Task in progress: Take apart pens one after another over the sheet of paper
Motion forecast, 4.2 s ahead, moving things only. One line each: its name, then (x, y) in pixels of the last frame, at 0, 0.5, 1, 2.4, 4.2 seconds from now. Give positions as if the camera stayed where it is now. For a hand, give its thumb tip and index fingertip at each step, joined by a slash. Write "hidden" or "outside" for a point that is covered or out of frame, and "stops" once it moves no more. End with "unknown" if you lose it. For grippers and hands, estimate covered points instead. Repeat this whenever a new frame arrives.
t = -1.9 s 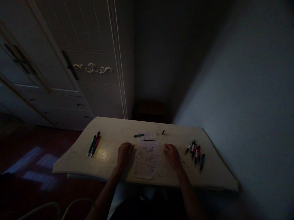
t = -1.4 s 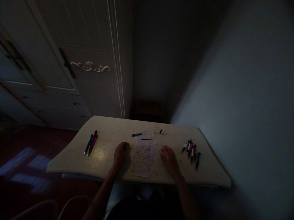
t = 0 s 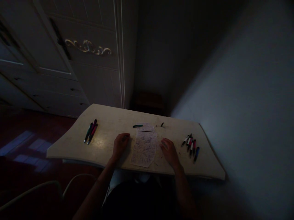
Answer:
left hand: (128, 138)/(129, 136) (130, 139)/(132, 138) (130, 139)/(132, 138) (140, 134)/(141, 132) (135, 130)/(136, 130)
right hand: (161, 145)/(160, 142) (154, 134)/(152, 132) (154, 132)/(152, 133) (155, 132)/(154, 133) unknown

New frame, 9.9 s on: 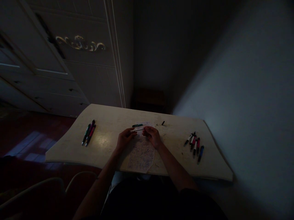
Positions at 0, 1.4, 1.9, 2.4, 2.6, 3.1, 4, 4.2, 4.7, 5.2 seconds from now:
thin ink refill: (139, 130) (169, 116) (161, 124) (156, 123) (156, 124) (154, 125) (154, 126) (153, 126) (149, 128) (148, 128)
green pen barrel: (137, 125) (136, 121) (135, 119) (139, 123) (139, 124) (139, 124) (139, 124) (140, 125) (141, 127) (142, 128)
left hand: (136, 134)/(134, 129) (133, 123)/(134, 123) (134, 122)/(133, 120) (136, 125)/(135, 121) (136, 125)/(135, 121) (136, 125)/(135, 121) (136, 125)/(135, 122) (137, 127)/(136, 123) (138, 128)/(137, 124) (139, 129)/(139, 126)
right hand: (146, 128)/(145, 128) (173, 121)/(174, 120) (168, 126)/(168, 125) (162, 127)/(163, 125) (161, 127)/(161, 125) (160, 128)/(160, 125) (160, 129)/(159, 126) (159, 129)/(158, 126) (155, 130)/(154, 128) (154, 129)/(152, 128)

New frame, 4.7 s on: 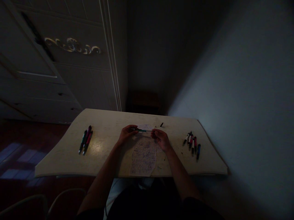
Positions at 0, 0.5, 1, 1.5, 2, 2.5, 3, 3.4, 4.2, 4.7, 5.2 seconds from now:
thin ink refill: (150, 131) (149, 131) (149, 132) (147, 133) (146, 131) (145, 128) (144, 129) (146, 130) stops
left hand: (139, 132)/(137, 128) (140, 133)/(139, 129) (142, 134)/(140, 131) (144, 136)/(143, 134) (144, 135)/(145, 135) (142, 131)/(142, 131) (142, 132)/(141, 131) (141, 134)/(141, 132) stops
right hand: (156, 133)/(154, 130) (154, 132)/(152, 130) (154, 132)/(152, 131) (151, 133)/(149, 132) (149, 135)/(148, 131) (165, 134)/(164, 130) (165, 137)/(163, 137) (165, 135)/(163, 135) (153, 132)/(151, 132) (152, 132)/(149, 132) (148, 133)/(146, 128)

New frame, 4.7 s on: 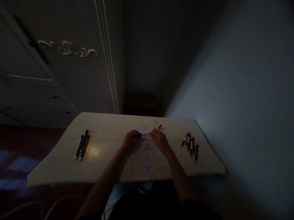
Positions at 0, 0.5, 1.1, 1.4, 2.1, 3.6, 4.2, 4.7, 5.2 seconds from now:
green pen barrel: (138, 136) (138, 136) (138, 134) (138, 135) (139, 136) (142, 137) (142, 137) (143, 136) (143, 139)
black pen grip section: (160, 127) (160, 127) (160, 127) (160, 127) (157, 137) (148, 137) (148, 138) (150, 139) (152, 140)
right hand: (151, 135)/(148, 134) (147, 135)/(144, 130) (157, 133)/(158, 126) (162, 129)/(162, 121) (161, 138)/(161, 134) (149, 138)/(148, 135) (147, 138)/(147, 137) (147, 138)/(146, 136) (145, 140)/(145, 141)

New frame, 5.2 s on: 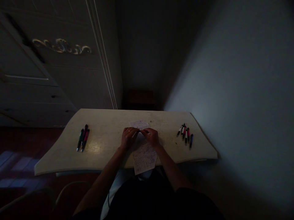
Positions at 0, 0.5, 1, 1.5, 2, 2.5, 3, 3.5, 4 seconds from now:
left hand: (138, 132)/(139, 130) (125, 130)/(126, 127) (132, 135)/(131, 132) (131, 132)/(129, 127) (132, 133)/(130, 130) (133, 135)/(130, 129) (134, 134)/(135, 137) (135, 135)/(134, 133) (134, 135)/(133, 132)
right hand: (141, 131)/(141, 132) (147, 133)/(147, 131) (145, 136)/(145, 135) (143, 135)/(143, 136) (145, 135)/(146, 135) (145, 135)/(145, 137) (145, 136)/(146, 135) (144, 134)/(145, 135) (144, 135)/(145, 139)

